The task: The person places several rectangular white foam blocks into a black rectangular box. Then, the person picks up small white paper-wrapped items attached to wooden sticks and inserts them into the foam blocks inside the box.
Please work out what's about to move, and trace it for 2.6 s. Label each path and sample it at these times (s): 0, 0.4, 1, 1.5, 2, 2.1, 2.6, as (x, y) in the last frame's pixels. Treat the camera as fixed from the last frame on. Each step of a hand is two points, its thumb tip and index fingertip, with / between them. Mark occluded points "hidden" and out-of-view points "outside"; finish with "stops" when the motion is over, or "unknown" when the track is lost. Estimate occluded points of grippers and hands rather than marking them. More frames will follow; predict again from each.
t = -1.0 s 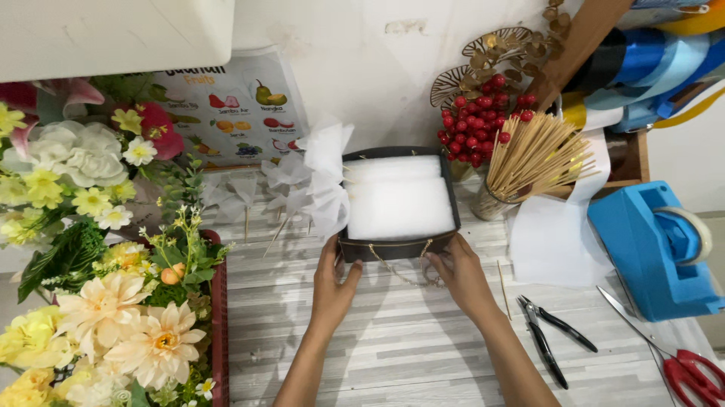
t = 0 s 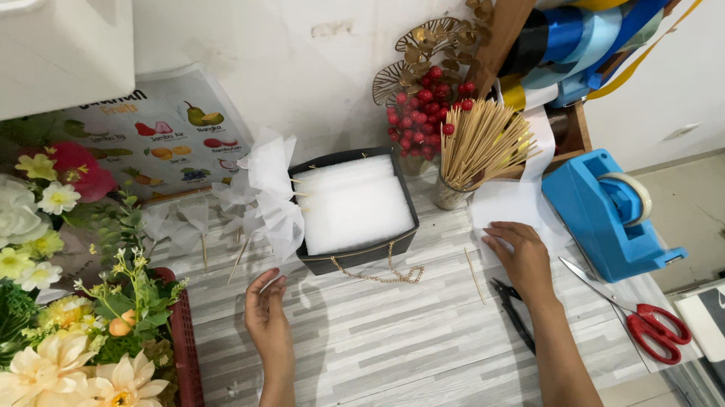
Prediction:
translucent white paper sheet: (515, 220) (515, 221) (514, 225) (516, 222) (523, 215) (525, 212) (595, 198)
left hand: (274, 291)/(272, 275) (274, 292)/(270, 274) (271, 292)/(267, 275) (480, 304)/(489, 278) (497, 265)/(494, 237) (500, 264)/(494, 236) (505, 257)/(494, 239)
right hand: (487, 239)/(487, 229) (492, 240)/(499, 239) (508, 239)/(506, 239) (510, 233)/(509, 232) (539, 229)/(526, 228) (536, 227)/(548, 216) (602, 223)/(629, 216)

